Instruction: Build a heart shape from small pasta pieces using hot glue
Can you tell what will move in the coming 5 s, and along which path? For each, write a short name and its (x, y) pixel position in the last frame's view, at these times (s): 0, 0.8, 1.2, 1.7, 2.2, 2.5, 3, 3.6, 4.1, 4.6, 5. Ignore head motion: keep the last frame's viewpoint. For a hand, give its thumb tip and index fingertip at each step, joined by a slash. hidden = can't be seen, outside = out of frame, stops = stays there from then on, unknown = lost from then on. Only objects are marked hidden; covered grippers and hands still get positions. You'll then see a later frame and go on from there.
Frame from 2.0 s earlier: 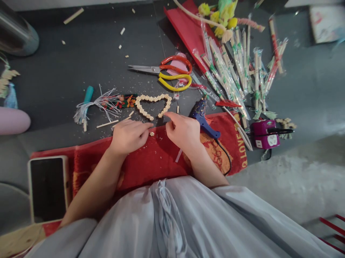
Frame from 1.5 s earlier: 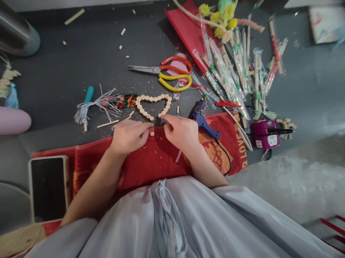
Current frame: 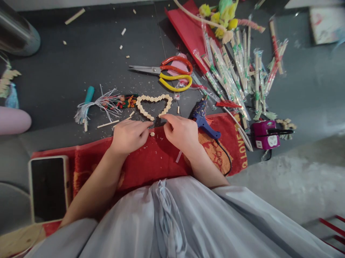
left hand: (144, 126)/(152, 125) (144, 126)/(152, 123) (143, 125)/(152, 124) (144, 125)/(151, 123) (144, 125)/(152, 122) (144, 125)/(152, 122) (144, 125)/(152, 122) (144, 125)/(151, 122) (144, 125)/(151, 122) (139, 119)/(146, 115) (142, 120)/(138, 97)

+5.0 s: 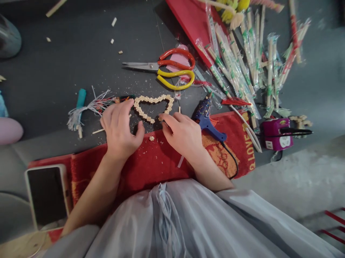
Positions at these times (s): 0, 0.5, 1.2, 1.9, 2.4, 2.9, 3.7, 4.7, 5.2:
heart-shaped frame of small beige pieces: (154, 108) (154, 109) (154, 108) (154, 109) (155, 108) (154, 107) (152, 110) (152, 116) (153, 119)
left hand: (140, 124)/(134, 99) (143, 124)/(136, 97) (141, 124)/(139, 101) (143, 125)/(142, 102) (143, 125)/(142, 102) (143, 124)/(136, 99) (136, 115)/(130, 96) (131, 108)/(131, 100) (134, 110)/(134, 102)
right hand: (165, 122)/(159, 118) (164, 118)/(171, 99) (172, 103)/(170, 106) (167, 111)/(166, 116) (189, 105)/(186, 110) (165, 102)/(160, 96) (164, 107)/(154, 100) (160, 95)/(155, 101) (170, 107)/(175, 120)

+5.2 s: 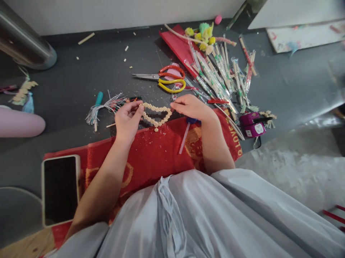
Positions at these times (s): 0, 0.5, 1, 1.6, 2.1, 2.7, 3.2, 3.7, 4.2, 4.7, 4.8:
heart-shaped frame of small beige pieces: (157, 115) (156, 113) (155, 113) (155, 113) (155, 108) (154, 103) (152, 101) (150, 99) stops
left hand: (142, 106)/(142, 102) (143, 106)/(142, 102) (142, 106)/(141, 101) (142, 106)/(141, 101) (139, 100)/(139, 99) (141, 107)/(136, 96) (137, 102)/(136, 100) (142, 105)/(137, 97) (146, 109)/(134, 97) (143, 108)/(131, 99) (143, 108)/(131, 98)

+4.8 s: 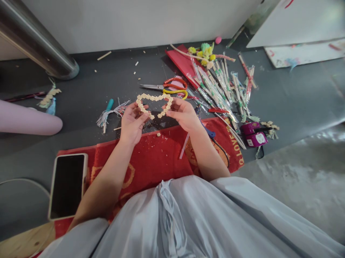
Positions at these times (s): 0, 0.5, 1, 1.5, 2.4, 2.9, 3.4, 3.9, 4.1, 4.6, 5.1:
heart-shaped frame of small beige pieces: (155, 105) (155, 106) (155, 106) (155, 106) (155, 106) (157, 108) (157, 112) stops
left hand: (148, 114)/(138, 105) (148, 114)/(138, 105) (148, 114)/(139, 105) (149, 114)/(139, 105) (148, 114)/(140, 105) (152, 115)/(143, 105) (149, 120)/(138, 106) (148, 121)/(142, 111) stops
right hand: (164, 113)/(164, 100) (164, 113)/(162, 101) (164, 113)/(162, 101) (164, 113)/(162, 101) (164, 113)/(162, 102) (164, 114)/(165, 105) (168, 118)/(166, 103) (172, 117)/(166, 109) (173, 118)/(168, 108) (172, 118)/(164, 115) (171, 118)/(164, 115)

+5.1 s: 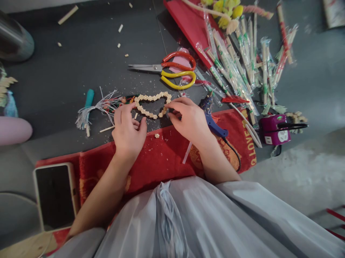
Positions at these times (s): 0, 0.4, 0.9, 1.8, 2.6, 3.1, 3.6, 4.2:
small flower-shaped beige piece: (157, 135) (157, 135) (157, 135) (159, 134) (160, 117) (157, 117) stops
left hand: (141, 120)/(136, 105) (140, 120)/(142, 108) (144, 121)/(152, 115) (146, 121)/(152, 114) (152, 120)/(157, 114) stops
right hand: (171, 113)/(162, 108) (171, 120)/(166, 124) (182, 131)/(175, 126) (162, 132)/(160, 134) (163, 118)/(159, 119) (161, 116)/(160, 120) (161, 117)/(159, 118) (161, 115)/(158, 117)

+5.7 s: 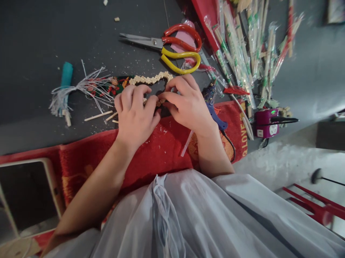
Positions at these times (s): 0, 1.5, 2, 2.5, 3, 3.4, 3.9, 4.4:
small flower-shaped beige piece: (160, 102) (158, 104) hidden hidden hidden hidden (152, 105) (153, 105)
left hand: (155, 111)/(160, 101) (154, 108)/(159, 105) (152, 107)/(158, 104) (154, 107)/(157, 107) (153, 106)/(156, 107) (153, 107)/(154, 106) (148, 111)/(154, 102) (149, 105)/(153, 103)

